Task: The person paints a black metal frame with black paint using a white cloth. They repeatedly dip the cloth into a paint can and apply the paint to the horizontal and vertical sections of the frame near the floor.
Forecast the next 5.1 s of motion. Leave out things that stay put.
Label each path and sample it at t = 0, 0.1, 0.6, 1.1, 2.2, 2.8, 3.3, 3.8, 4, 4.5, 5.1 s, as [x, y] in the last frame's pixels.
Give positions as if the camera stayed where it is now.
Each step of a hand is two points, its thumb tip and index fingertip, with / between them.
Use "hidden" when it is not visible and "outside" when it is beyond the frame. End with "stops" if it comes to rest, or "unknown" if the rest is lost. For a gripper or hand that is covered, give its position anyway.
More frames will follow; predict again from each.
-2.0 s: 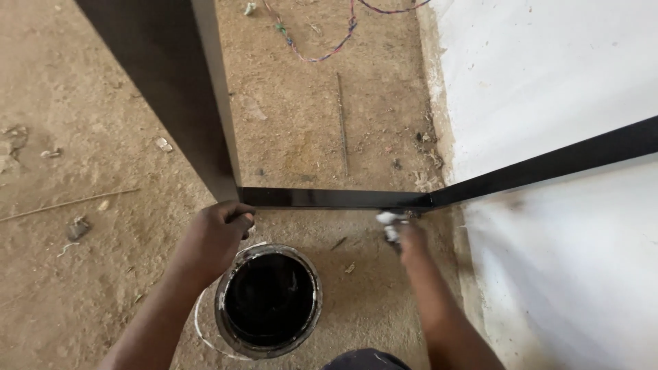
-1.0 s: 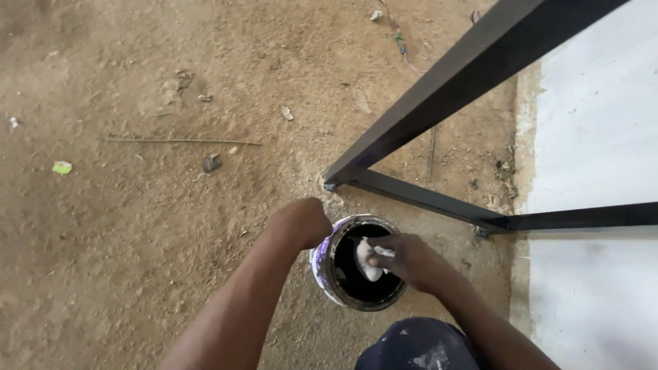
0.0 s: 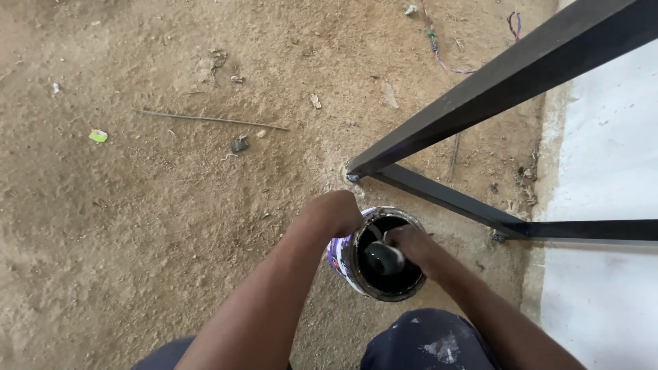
paint-stained white cloth: [385, 258] [384, 257] [382, 264] [413, 284] [531, 286] [530, 240] [572, 240] outside [614, 253] outside outside
left hand: [353, 224]/[349, 222] [353, 228]/[350, 227] [355, 225]/[352, 224] [399, 207]/[394, 202] [600, 278]/[587, 271] [604, 297]/[583, 287] [624, 298]/[601, 287] outside/[632, 289] [649, 295]/[627, 283] outside outside
right hand: [383, 240]/[382, 247] [384, 240]/[383, 245] [378, 253]/[374, 254] [412, 265]/[411, 264] [540, 290]/[536, 277] [540, 241]/[535, 234] [587, 237]/[575, 231] outside [630, 248]/[619, 240] outside outside

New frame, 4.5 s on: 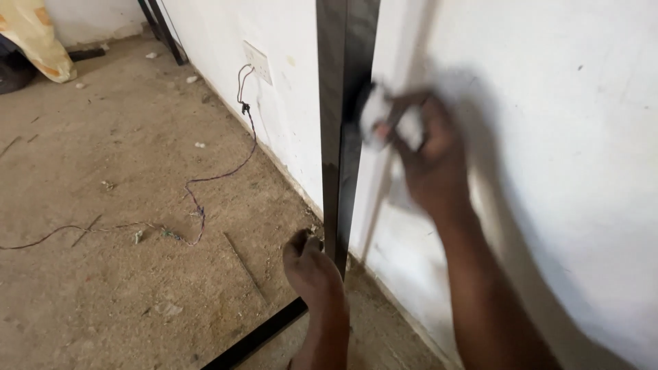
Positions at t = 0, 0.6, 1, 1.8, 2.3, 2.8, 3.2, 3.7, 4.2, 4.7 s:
paint-stained white cloth: [382, 117] [367, 102] [354, 168] [391, 35] [348, 136] outside outside [342, 23] outside [326, 282]
left hand: [312, 244]/[310, 230] [286, 259]/[295, 246] [266, 266]/[286, 246] [287, 240]/[305, 217] [231, 211]/[266, 186] [160, 264]/[223, 225] [198, 302]/[244, 265] [149, 337]/[219, 289] [190, 339]/[261, 288] [204, 357]/[247, 339]
right hand: [381, 129]/[393, 113] [387, 90]/[388, 104] [351, 162]/[369, 168] [410, 20]/[412, 19] [348, 125]/[362, 135] [303, 6]/[316, 35] [317, 191]/[317, 191] [353, 49]/[355, 23] outside [329, 277]/[334, 262]

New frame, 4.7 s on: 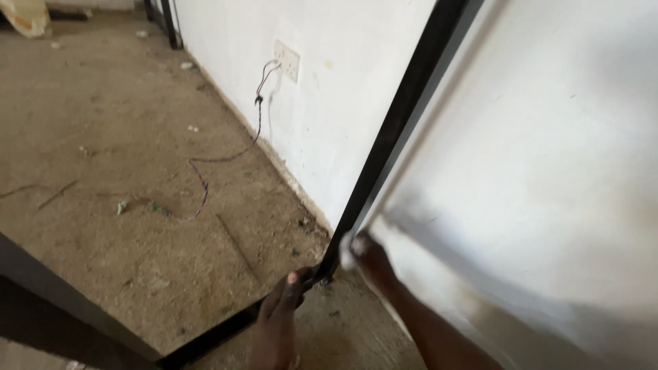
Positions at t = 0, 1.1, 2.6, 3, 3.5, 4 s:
paint-stained white cloth: [350, 250] outside outside outside outside outside
left hand: [289, 274]/[311, 272] outside outside outside outside outside
right hand: [354, 244]/[356, 234] outside outside outside outside outside

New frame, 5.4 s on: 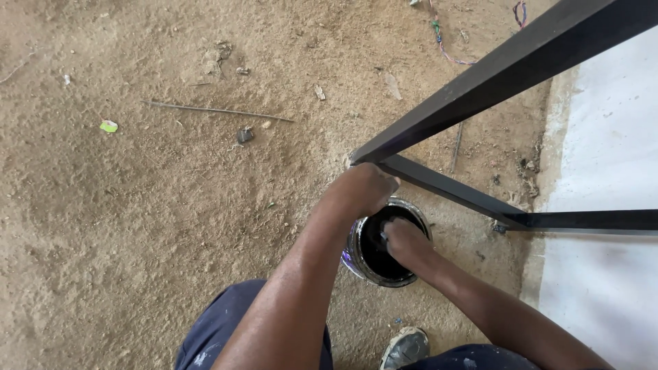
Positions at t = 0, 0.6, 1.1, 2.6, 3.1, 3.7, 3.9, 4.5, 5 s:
paint-stained white cloth: [386, 236] [386, 253] [392, 262] [386, 256] [383, 259] [392, 261] [382, 254] [469, 267] [537, 214]
left hand: [392, 184]/[387, 190] [392, 184]/[388, 193] [396, 182]/[390, 194] [396, 183]/[387, 191] [395, 193]/[390, 200] [391, 186]/[386, 197] [398, 188]/[393, 198] [438, 224]/[431, 229] [479, 246]/[470, 253]
right hand: [385, 237]/[390, 238] [379, 237]/[373, 239] [379, 246]/[387, 255] [381, 242]/[376, 248] [372, 242]/[382, 257] [374, 249]/[384, 254] [368, 238]/[378, 244] [463, 255]/[455, 251] [539, 222]/[545, 212]

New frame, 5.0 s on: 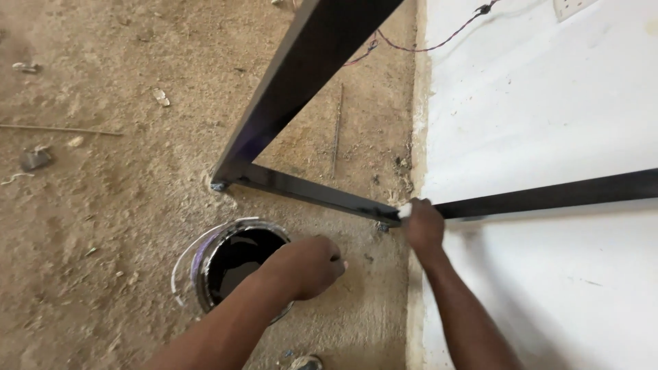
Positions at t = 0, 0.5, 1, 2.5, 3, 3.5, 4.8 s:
paint-stained white cloth: [405, 212] [520, 194] [395, 212] outside [427, 177] [414, 197] [629, 166]
left hand: [338, 263]/[330, 273] [382, 231]/[378, 230] [369, 211]/[365, 210] [474, 166]/[469, 157] [406, 189]/[397, 186] [400, 199]/[398, 201] outside/[641, 260]
right hand: [407, 220]/[411, 208] [515, 203]/[525, 185] [407, 209]/[407, 209] outside [431, 177]/[430, 174] [418, 190]/[416, 184] [618, 192]/[621, 183]

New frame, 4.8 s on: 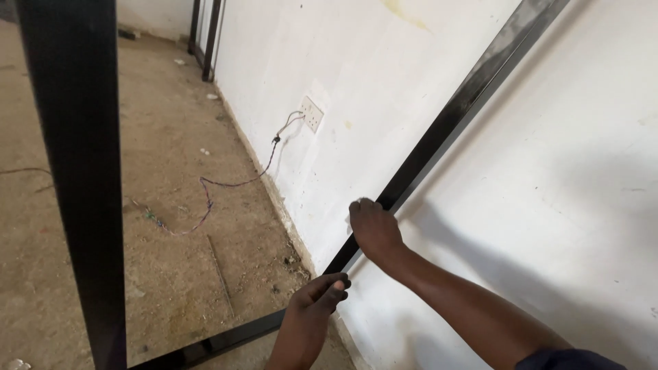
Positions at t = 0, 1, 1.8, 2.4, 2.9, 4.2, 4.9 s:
paint-stained white cloth: [359, 209] [399, 168] [376, 234] [360, 245] [250, 362] outside outside
left hand: [338, 277]/[349, 274] [351, 265]/[358, 261] [364, 258]/[374, 256] [291, 275]/[300, 269] outside outside outside
right hand: [365, 223]/[362, 219] [405, 183]/[400, 177] [386, 232]/[387, 231] [361, 248]/[365, 242] [249, 350]/[242, 346] outside outside

